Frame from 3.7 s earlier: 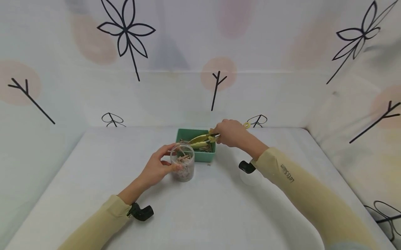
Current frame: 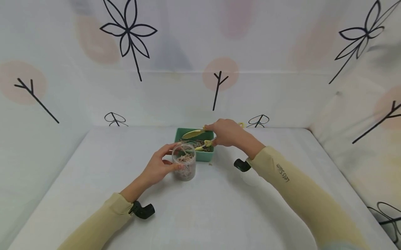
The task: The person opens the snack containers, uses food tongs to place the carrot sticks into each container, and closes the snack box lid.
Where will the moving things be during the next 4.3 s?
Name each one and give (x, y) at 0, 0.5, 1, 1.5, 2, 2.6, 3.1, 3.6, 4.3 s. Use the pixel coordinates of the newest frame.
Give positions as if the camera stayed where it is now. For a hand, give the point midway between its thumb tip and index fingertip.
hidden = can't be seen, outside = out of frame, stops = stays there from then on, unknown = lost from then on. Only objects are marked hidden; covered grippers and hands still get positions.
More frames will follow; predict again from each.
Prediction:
yellow food tongs: (212, 136) (210, 139) (212, 140) (220, 126) (218, 141) (221, 145) (238, 141) (273, 152) (274, 159)
right hand: (214, 138) (210, 142) (215, 141) (228, 128) (227, 141) (227, 146) (246, 142) (281, 154) (282, 160)

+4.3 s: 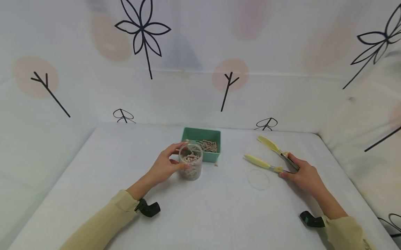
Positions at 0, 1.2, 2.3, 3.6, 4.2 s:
clear plastic snack jar: (191, 162) (191, 163) (191, 162) (197, 175) (198, 175)
clear round jar lid: (258, 180) (259, 179) (248, 176) (212, 173) (212, 171)
left hand: (193, 154) (194, 154) (196, 160) (213, 174) (214, 175)
right hand: (290, 164) (266, 176) (252, 172) (215, 173) (219, 166)

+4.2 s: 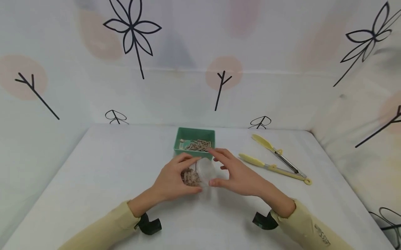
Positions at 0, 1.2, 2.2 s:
right hand: (213, 166) (213, 175) (213, 172)

